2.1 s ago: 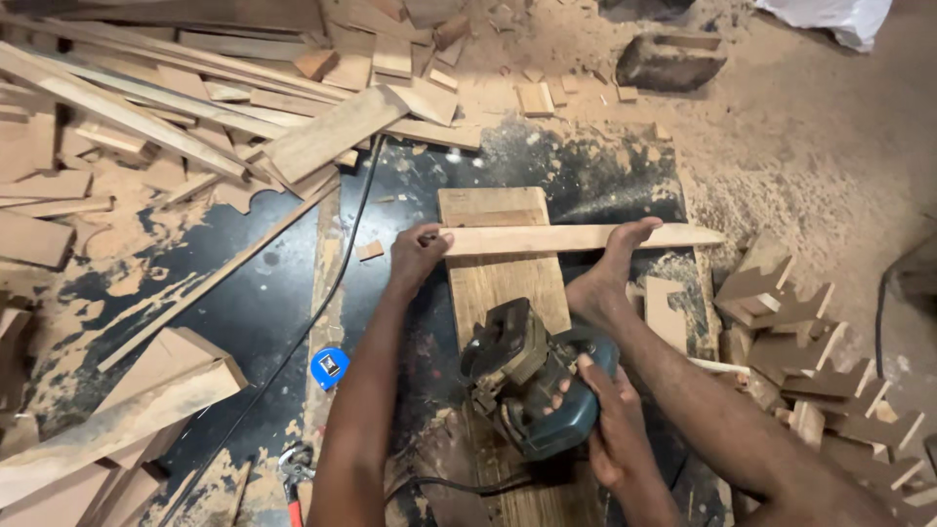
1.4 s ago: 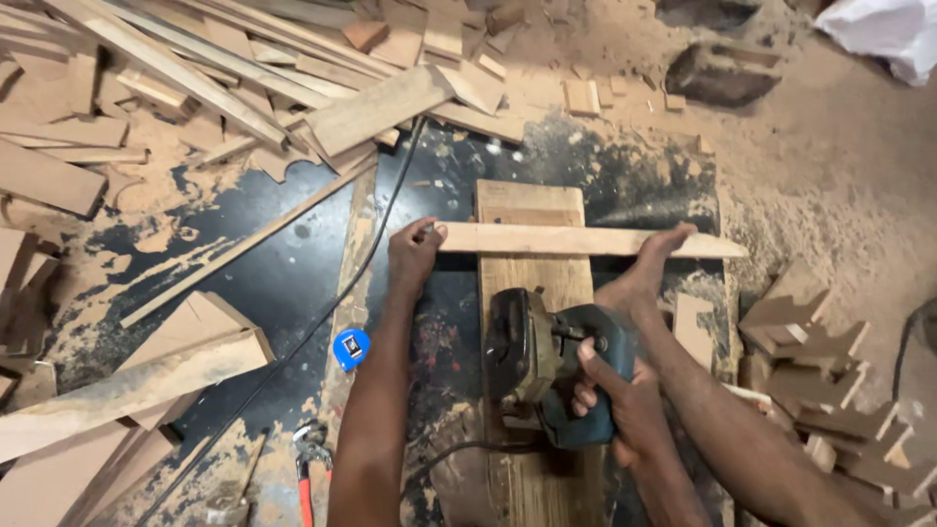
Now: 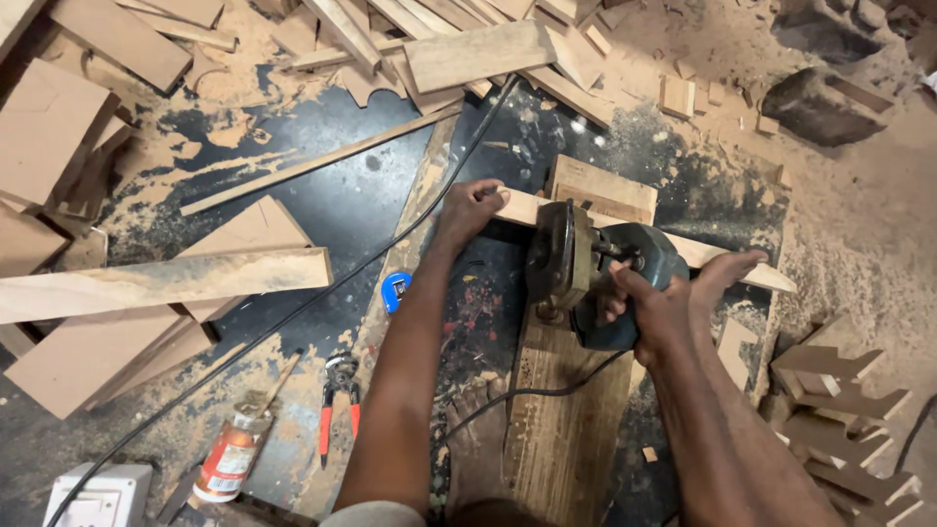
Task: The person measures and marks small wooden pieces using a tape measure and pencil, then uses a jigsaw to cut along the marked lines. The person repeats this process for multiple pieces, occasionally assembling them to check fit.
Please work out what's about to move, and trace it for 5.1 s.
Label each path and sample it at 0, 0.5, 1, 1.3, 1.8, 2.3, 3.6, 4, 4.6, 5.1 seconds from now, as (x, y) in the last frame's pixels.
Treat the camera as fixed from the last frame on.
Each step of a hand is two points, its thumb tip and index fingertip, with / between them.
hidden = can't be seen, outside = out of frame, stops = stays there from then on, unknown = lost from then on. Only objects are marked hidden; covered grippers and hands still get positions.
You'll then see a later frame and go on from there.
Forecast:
right hand: (615, 265)/(624, 270) (615, 273)/(628, 272) (616, 273)/(627, 274) (612, 275)/(626, 272) (612, 276)/(620, 277) (611, 277)/(622, 276) (606, 277)/(617, 277) stops

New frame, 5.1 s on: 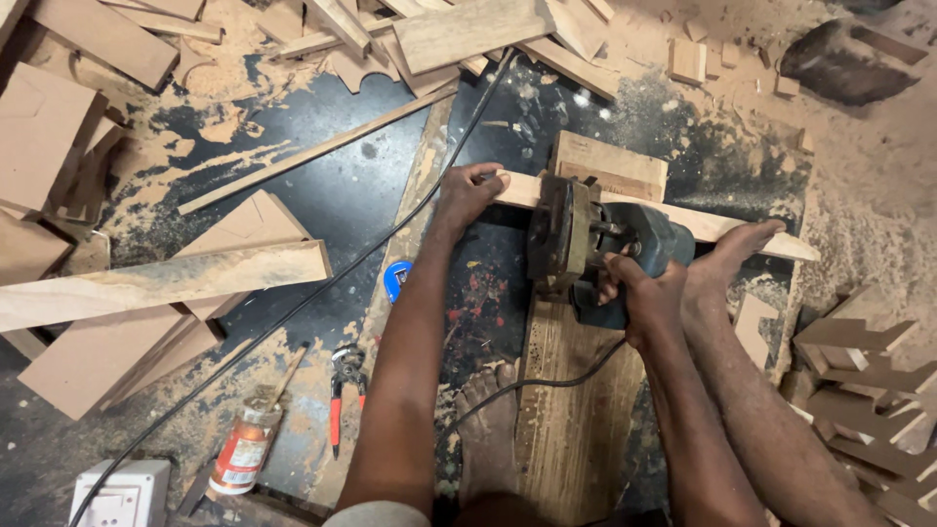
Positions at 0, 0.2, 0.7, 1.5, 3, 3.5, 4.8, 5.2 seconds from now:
handheld electric saw: (605, 250) (604, 250) (604, 249) (603, 247) (604, 236) (605, 232) (606, 214) (605, 209)
small rectangular wooden block: hidden hidden hidden hidden hidden hidden (510, 190) (485, 196)
left hand: (508, 178)/(500, 166) (508, 179)/(500, 166) (507, 179)/(500, 168) (504, 180)/(496, 169) (505, 181)/(496, 169) (506, 181)/(497, 168) (502, 181)/(496, 167) (471, 194)/(466, 176)
right hand: (611, 257)/(621, 257) (610, 257)/(624, 257) (610, 255)/(621, 257) (605, 256)/(615, 260) (606, 245)/(612, 251) (608, 239)/(619, 240) (603, 221)/(612, 224) (605, 216)/(645, 184)

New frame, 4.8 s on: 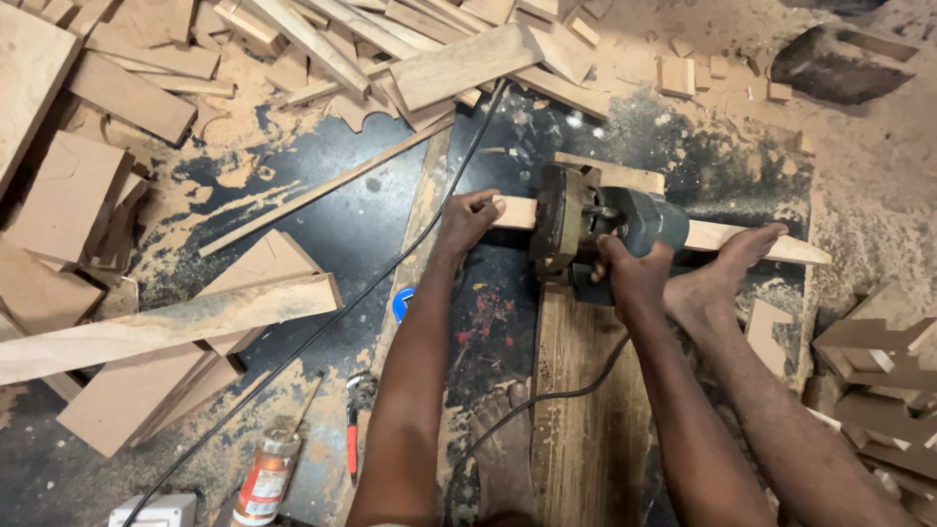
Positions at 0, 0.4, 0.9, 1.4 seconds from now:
handheld electric saw: (606, 230) (604, 225) (495, 237) (437, 206)
small rectangular wooden block: (512, 212) (488, 220) (355, 275) (328, 277)
left hand: (504, 204)/(497, 191) (474, 218)/(468, 202) (365, 308)/(328, 292) (339, 313)/(304, 291)
right hand: (603, 236)/(613, 239) (604, 232)/(641, 198) (531, 220)/(541, 219) (488, 161)/(483, 170)

